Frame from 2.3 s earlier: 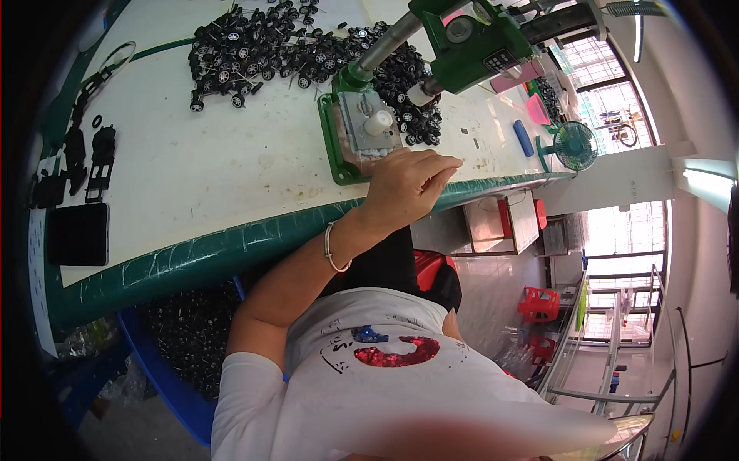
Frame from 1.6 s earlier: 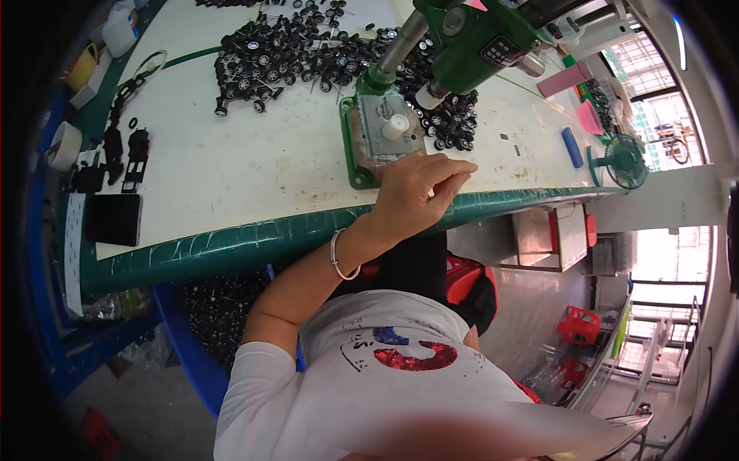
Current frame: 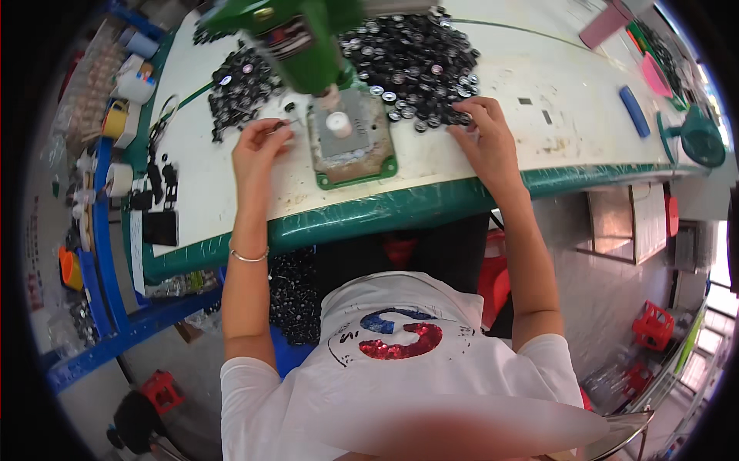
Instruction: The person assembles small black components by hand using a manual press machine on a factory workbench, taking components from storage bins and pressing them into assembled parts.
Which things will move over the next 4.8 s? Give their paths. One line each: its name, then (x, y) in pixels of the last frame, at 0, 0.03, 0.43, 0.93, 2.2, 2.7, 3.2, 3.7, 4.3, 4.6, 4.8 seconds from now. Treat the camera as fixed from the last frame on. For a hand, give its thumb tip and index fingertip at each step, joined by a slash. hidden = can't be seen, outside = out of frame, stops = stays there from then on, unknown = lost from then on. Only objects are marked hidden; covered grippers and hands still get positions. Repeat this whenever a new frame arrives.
metal axle with black wheel: (283, 123) (280, 127) (294, 113) (295, 126) (344, 111) (342, 114) (344, 117) (347, 113) (274, 106) (283, 103) (284, 106)
small black wheel: (466, 119) (463, 118) (424, 108) (339, 120) (340, 124) (340, 124) (340, 124) (340, 124) hidden hidden hidden
left hand: (283, 128)/(279, 121) (284, 129)/(280, 122) (300, 117)/(301, 107) (301, 137)/(304, 115) (353, 110)/(354, 99) (349, 114)/(349, 102) (350, 117)/(348, 104) (353, 113)/(343, 85) (289, 107)/(289, 100) (300, 103)/(283, 106) (301, 113)/(287, 110)
right hand: (456, 126)/(459, 111) (455, 124)/(459, 110) (430, 122)/(428, 96) (349, 134)/(343, 110) unknown

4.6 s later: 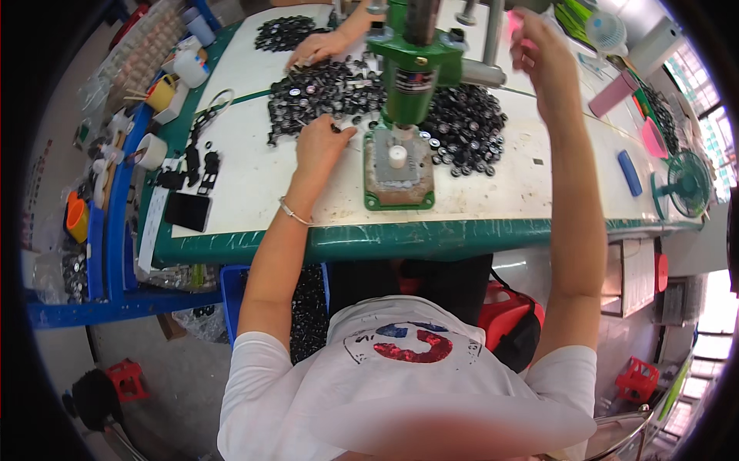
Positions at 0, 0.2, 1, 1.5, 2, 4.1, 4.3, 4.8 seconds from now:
metal press lever with red knob: (493, 29) (493, 29) (493, 29) (493, 29) (493, 29) (523, 56) (494, 43) (498, 23)
metal axle with black wheel: (336, 128) (335, 131) (330, 143) (320, 141) (327, 147) (367, 147) (375, 148) (383, 144)
metal axle with black wheel: hidden hidden (368, 136) (353, 124) (363, 131) (401, 150) stops
small black wheel: hidden hidden (470, 162) (452, 152) (398, 149) (399, 156) (399, 156) hidden
left hand: (352, 132)/(334, 131) (350, 141)/(336, 135) (363, 137)/(367, 126) (355, 136)/(357, 128) (363, 140)/(366, 137) (403, 151)/(405, 147) (408, 149)/(410, 132) (413, 145)/(415, 136)
right hand: (526, 21)/(510, 21) (486, 139)/(485, 133) (470, 170)/(468, 164) (456, 159)/(452, 148) (405, 161)/(400, 148) (639, 7)/(623, 32) (640, 7)/(617, 39) outside

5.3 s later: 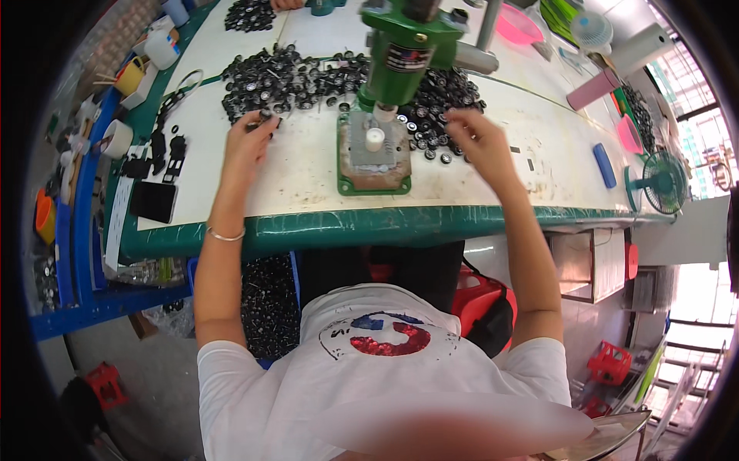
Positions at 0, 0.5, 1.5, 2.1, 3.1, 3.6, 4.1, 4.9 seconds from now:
metal press lever with red knob: (490, 21) (490, 21) (490, 21) (490, 21) (492, 20) (506, 29) (528, 17) (494, 17)
metal axle with black wheel: (252, 126) (265, 124) (324, 122) (331, 125) (347, 127) (344, 131) (357, 131) (198, 186)
metal axle with black wheel: (264, 119) (285, 117) (337, 115) (346, 118) (362, 122) (358, 126) (370, 124) (207, 181)
metal axle with black wheel: hidden hidden (362, 107) (371, 112) (379, 129) (378, 132) (385, 130) (202, 191)
metal axle with black wheel: (235, 157) (235, 157) (235, 157) (235, 157) (235, 157) (235, 157) (235, 157) (222, 187)
small black wheel: hidden (444, 150) (379, 134) (376, 134) (377, 139) (377, 139) hidden hidden
left hand: (274, 119)/(274, 119) (266, 123)/(265, 116) (360, 121)/(358, 116) (368, 126)/(368, 119) (385, 130)/(385, 120) (381, 134)/(379, 126) (388, 134)/(387, 113) (218, 176)/(213, 172)
right hand: (451, 128)/(448, 118) (448, 160)/(444, 146) (382, 142)/(379, 125) (378, 145)/(387, 116) outside outside/(594, 11) outside/(586, 19) (455, 115)/(452, 112)

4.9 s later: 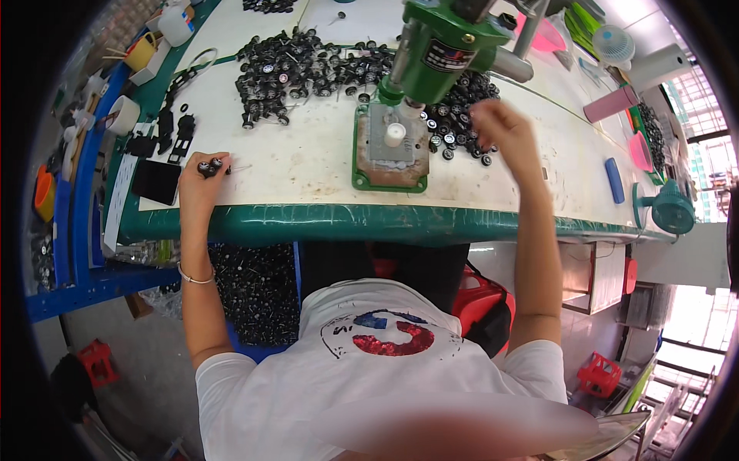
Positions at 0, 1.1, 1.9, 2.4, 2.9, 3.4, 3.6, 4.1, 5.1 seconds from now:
metal press lever with red knob: (530, 25) (530, 25) (530, 25) (530, 25) (535, 28) (562, 44) (580, 56) (583, 33) (530, 23)
metal axle with black wheel: (204, 168) (288, 172) (279, 199) (352, 114) (360, 110) (358, 115) (358, 118) (369, 119) (326, 87)
metal axle with black wheel: (215, 164) (299, 162) (294, 199) (380, 117) (387, 111) (384, 115) (385, 118) (393, 119) (338, 90)
metal axle with black wheel: (209, 174) (294, 177) (288, 203) (362, 121) (372, 115) (369, 121) (370, 123) (380, 123) (331, 91)
metal axle with black wheel: (230, 171) hidden (306, 202) (402, 117) (400, 121) (400, 123) (400, 126) (401, 130) hidden
left hand: (226, 159)/(222, 154) (316, 161)/(309, 159) (285, 202)/(304, 190) (396, 131)/(393, 122) (406, 125)/(403, 116) (404, 128)/(400, 118) (402, 131)/(399, 119) (410, 133)/(409, 116) (350, 93)/(347, 87)
right hand: (477, 117)/(474, 113) (403, 139)/(399, 128) (449, 157)/(448, 141) (538, 80)/(527, 67) unknown

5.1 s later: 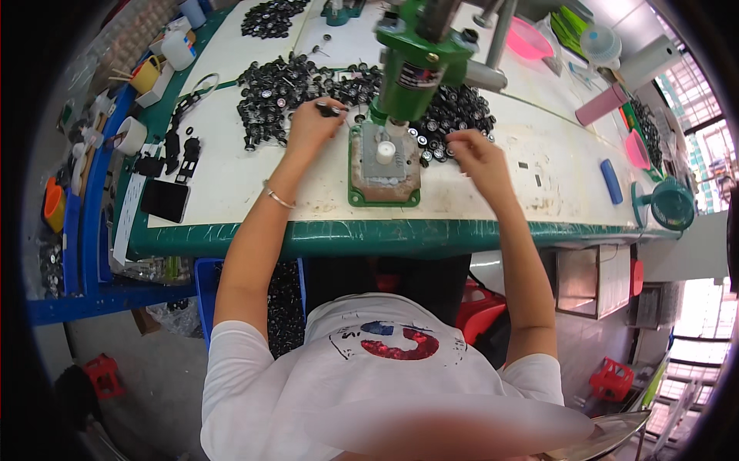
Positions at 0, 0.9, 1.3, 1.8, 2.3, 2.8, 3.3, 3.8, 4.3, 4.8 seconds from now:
metal press lever with red knob: (502, 32) (502, 32) (502, 32) (502, 32) (502, 32) (502, 32) (511, 34) (516, 37) (515, 51) (571, 63)
metal axle with black wheel: (322, 109) (307, 124) (296, 125) (321, 117) (311, 124) (345, 126) (346, 123) (340, 125) (336, 128) (346, 129)
metal axle with black wheel: (334, 112) (326, 124) (312, 132) (322, 130) (333, 129) (369, 134) (369, 129) (362, 135) (356, 138) (366, 134)
metal axle with black wheel: (327, 113) (310, 128) (304, 133) (313, 133) (323, 133) (359, 137) hidden hidden hidden hidden
metal axle with black wheel: (359, 119) (359, 119) (359, 119) (328, 121) (360, 122) (395, 139) (395, 142) (392, 145) (388, 147) (394, 144)
small black wheel: hidden (403, 140) (386, 147) stops
left hand: (345, 114)/(342, 109) (347, 129)/(344, 124) (325, 136)/(320, 133) (319, 127)/(322, 116) (351, 133)/(349, 128) (400, 142)/(397, 135) (399, 141)/(397, 133) (393, 144)/(390, 140) (387, 145)/(385, 141) (396, 145)/(393, 135)
right hand: (458, 142)/(454, 137) (412, 139)/(405, 132) (390, 142)/(383, 138) (432, 136)/(418, 132) (479, 140)/(463, 137) (529, 43)/(503, 41) outside outside (632, 16)/(601, 45) (613, 38)/(596, 79)

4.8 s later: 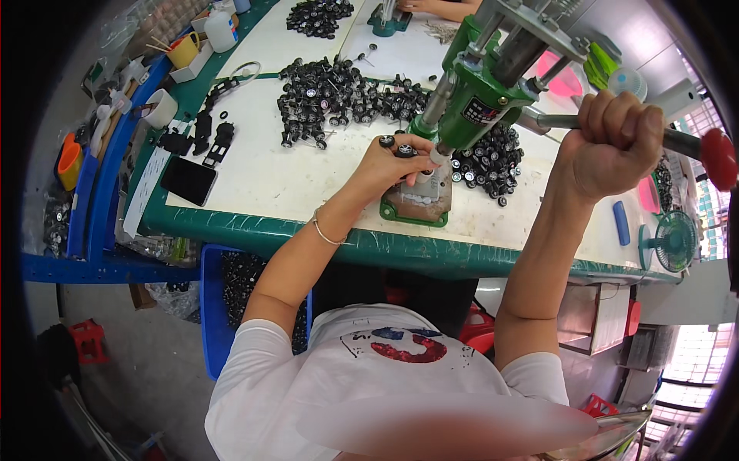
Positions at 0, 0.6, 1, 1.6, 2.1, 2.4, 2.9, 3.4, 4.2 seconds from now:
metal press lever with red knob: (618, 130) (625, 116) (556, 64) (551, 76) stops
metal axle with black wheel: (387, 142) (385, 143) (384, 141) (222, 256) hidden hidden hidden hidden hidden
metal axle with black wheel: (405, 150) (404, 152) (402, 149) (239, 260) hidden hidden hidden hidden hidden
metal axle with black wheel: (430, 164) (428, 164) (421, 164) (247, 257) hidden hidden hidden hidden hidden
metal axle with black wheel: hidden hidden hidden (320, 143) (320, 143) (319, 141) (363, 146) (402, 144) (430, 163)
small black wheel: hidden hidden hidden hidden hidden (466, 183) (449, 161) (425, 168) (426, 172)
left hand: (434, 165)/(431, 155) (435, 165)/(433, 154) (428, 160)/(426, 157) (250, 269)/(246, 260) (286, 210)/(289, 197) (318, 144)/(320, 136) (357, 146)/(359, 141) (400, 157)/(403, 149) (438, 165)/(441, 157)
right hand: (652, 107)/(630, 139) (640, 93)/(627, 125) outside/(565, 13) (527, 103)/(516, 104) (468, 175)/(469, 168) (458, 185)/(460, 174) (452, 165)/(451, 156) (429, 161)/(422, 159) (590, 23)/(572, 21)

